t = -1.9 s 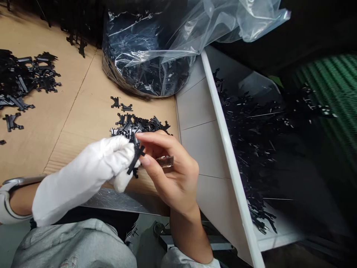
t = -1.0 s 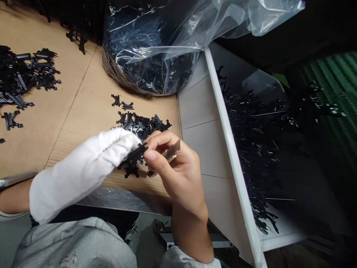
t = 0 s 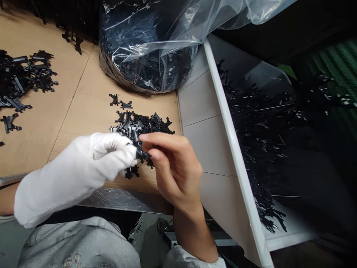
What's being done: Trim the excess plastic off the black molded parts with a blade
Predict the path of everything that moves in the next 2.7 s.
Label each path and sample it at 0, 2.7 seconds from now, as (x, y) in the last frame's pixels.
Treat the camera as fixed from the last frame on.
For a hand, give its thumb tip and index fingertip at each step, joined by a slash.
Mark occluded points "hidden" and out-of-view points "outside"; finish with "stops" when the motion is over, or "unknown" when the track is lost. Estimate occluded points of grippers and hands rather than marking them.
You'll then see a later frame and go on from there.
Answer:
left hand: (136, 149)/(123, 165) (145, 153)/(135, 156)
right hand: (145, 150)/(135, 138) (147, 153)/(144, 144)

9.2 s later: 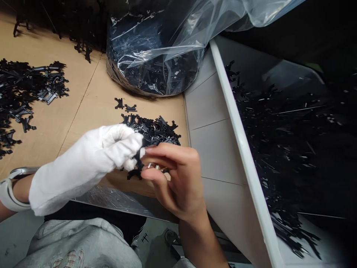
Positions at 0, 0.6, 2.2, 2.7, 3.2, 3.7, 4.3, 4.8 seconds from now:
small metal trimming blade: (158, 168) (164, 150) hidden hidden (166, 161) (169, 165) hidden hidden
black molded plastic part: hidden hidden (137, 164) (133, 165) (136, 171) (140, 158) (135, 151) (137, 157)
right hand: (136, 163)/(141, 150) (138, 153)/(141, 139) (132, 178)/(115, 141) (132, 171)/(114, 149) (140, 163)/(125, 160) (140, 150)/(141, 165) (140, 163)/(123, 148) (140, 163)/(127, 156)

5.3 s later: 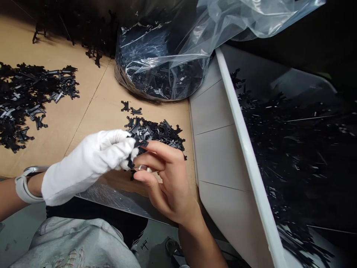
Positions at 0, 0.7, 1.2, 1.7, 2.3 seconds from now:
small metal trimming blade: (147, 169) (165, 158) (169, 151) (172, 145) (169, 161)
black molded plastic part: hidden hidden hidden (159, 140) (147, 146)
right hand: (133, 171)/(136, 147) (136, 155)/(141, 141) (151, 140)/(156, 132) (153, 139)/(156, 131) (141, 153)/(143, 139)

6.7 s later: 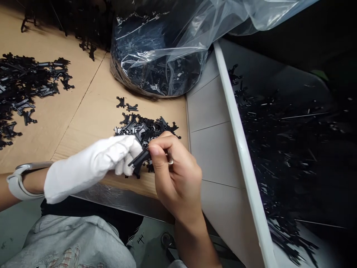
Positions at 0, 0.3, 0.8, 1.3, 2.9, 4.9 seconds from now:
small metal trimming blade: (169, 159) (167, 150) (156, 158) (146, 166) (170, 149) hidden
black molded plastic part: (140, 156) (136, 143) (139, 149) (135, 143) hidden hidden
right hand: (148, 144)/(147, 162) (157, 155)/(144, 130) (146, 153)/(135, 140) (130, 168)/(137, 135) (138, 144)/(142, 126) (133, 166)/(125, 136)

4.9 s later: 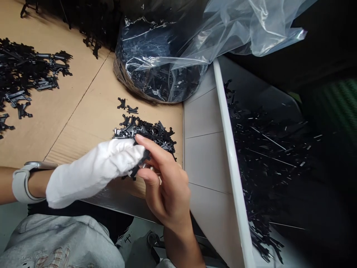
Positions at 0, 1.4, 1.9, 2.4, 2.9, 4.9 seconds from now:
small metal trimming blade: hidden (183, 162) (170, 167) (147, 170) hidden (174, 167)
black molded plastic part: (143, 158) (143, 148) (139, 158) (141, 165) (142, 166) (142, 158)
left hand: (125, 164)/(143, 152) (131, 153)/(141, 160) (135, 159)/(145, 166) (144, 153)/(138, 171) (148, 155)/(140, 173) unknown
right hand: (136, 170)/(129, 139) (155, 158)/(143, 143) (169, 165)/(143, 136) (135, 177)/(133, 137) (133, 175)/(133, 140) (143, 157)/(134, 147)

